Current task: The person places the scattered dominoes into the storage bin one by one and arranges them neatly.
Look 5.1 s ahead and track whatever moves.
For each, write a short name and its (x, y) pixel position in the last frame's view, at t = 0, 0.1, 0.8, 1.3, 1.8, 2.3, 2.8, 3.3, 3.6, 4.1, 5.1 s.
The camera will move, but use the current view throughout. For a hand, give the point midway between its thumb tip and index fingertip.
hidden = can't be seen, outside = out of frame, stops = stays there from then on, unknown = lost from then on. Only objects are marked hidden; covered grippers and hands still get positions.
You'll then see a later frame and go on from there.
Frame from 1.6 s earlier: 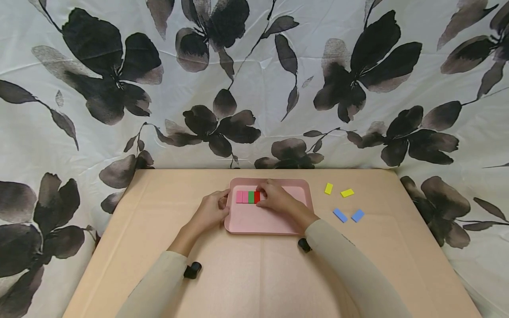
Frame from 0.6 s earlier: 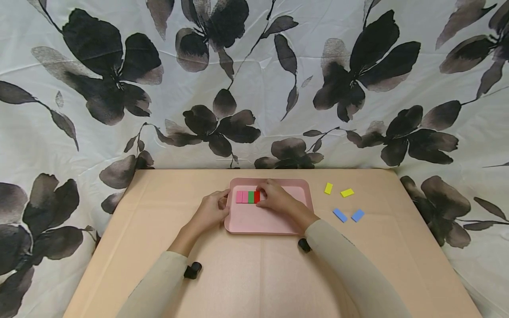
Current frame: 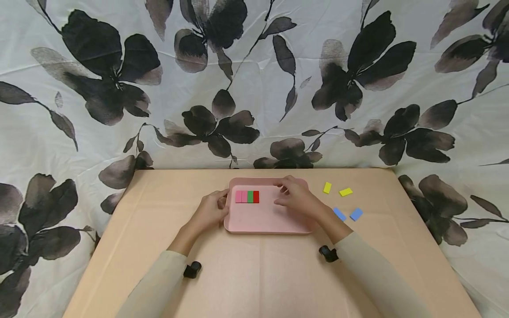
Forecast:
blue domino: (340, 214) (340, 214) (340, 214) (340, 214) (337, 214) (332, 214) (325, 209) (315, 197) (301, 193) (281, 193) (264, 194)
right hand: (273, 194) (280, 193) (330, 202) (337, 215) (334, 216) (329, 215) (325, 211) (313, 200) (299, 196) (278, 194) (261, 196)

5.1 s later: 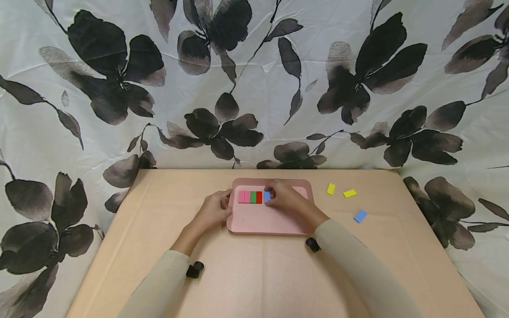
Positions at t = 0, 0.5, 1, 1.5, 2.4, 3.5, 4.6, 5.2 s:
right hand: (263, 199) (262, 199) (262, 200) (261, 202) (267, 198) (336, 197) (360, 222) (355, 217)

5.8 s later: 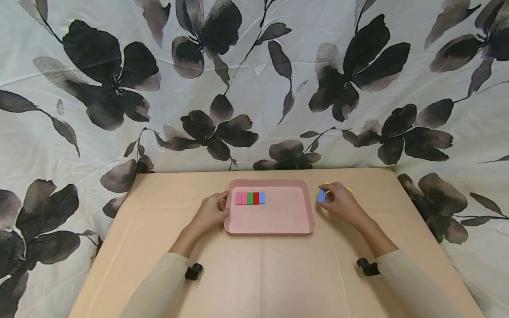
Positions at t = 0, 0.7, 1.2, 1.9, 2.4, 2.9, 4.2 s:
blue domino: (321, 196) (288, 191) (273, 197) (266, 203) (266, 203) (266, 200) (267, 199)
right hand: (320, 197) (285, 192) (269, 199) (263, 204) (263, 205) (263, 202) (272, 196)

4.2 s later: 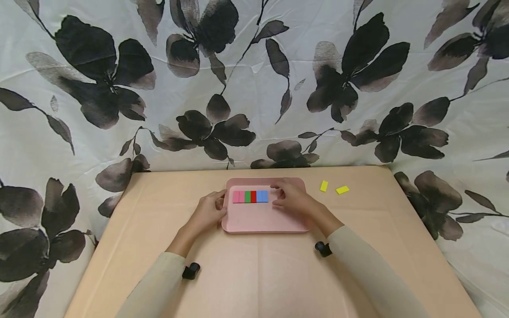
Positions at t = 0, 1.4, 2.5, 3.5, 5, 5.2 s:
yellow domino: (324, 185) (324, 193) (323, 190) (315, 187) (274, 194) (272, 196)
right hand: (270, 196) (323, 192) (322, 191) (313, 188) (271, 197) (270, 199)

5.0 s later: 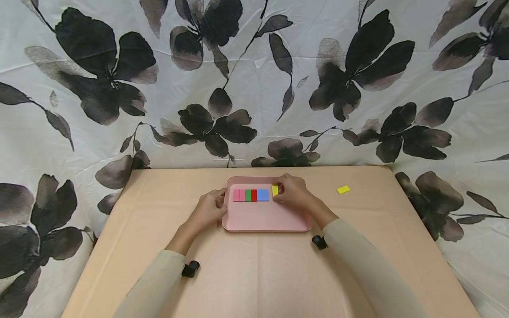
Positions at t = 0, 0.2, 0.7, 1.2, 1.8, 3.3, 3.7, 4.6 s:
right hand: (272, 194) (271, 196) (268, 199) (268, 199) (267, 198) (278, 190) (299, 184) (342, 194)

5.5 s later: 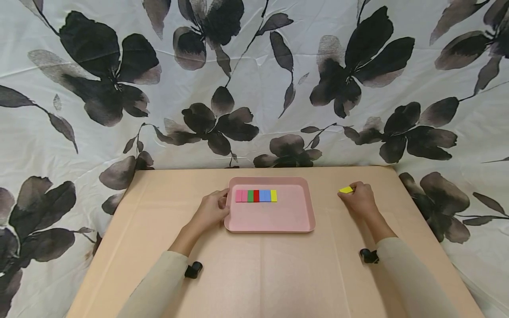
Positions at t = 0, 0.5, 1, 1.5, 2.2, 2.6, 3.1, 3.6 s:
yellow domino: (346, 190) (344, 191) (332, 185) (313, 182) (289, 185) (282, 192) (278, 201) (276, 203)
right hand: (346, 191) (343, 192) (332, 188) (311, 185) (285, 188) (279, 195) (277, 203) (274, 207)

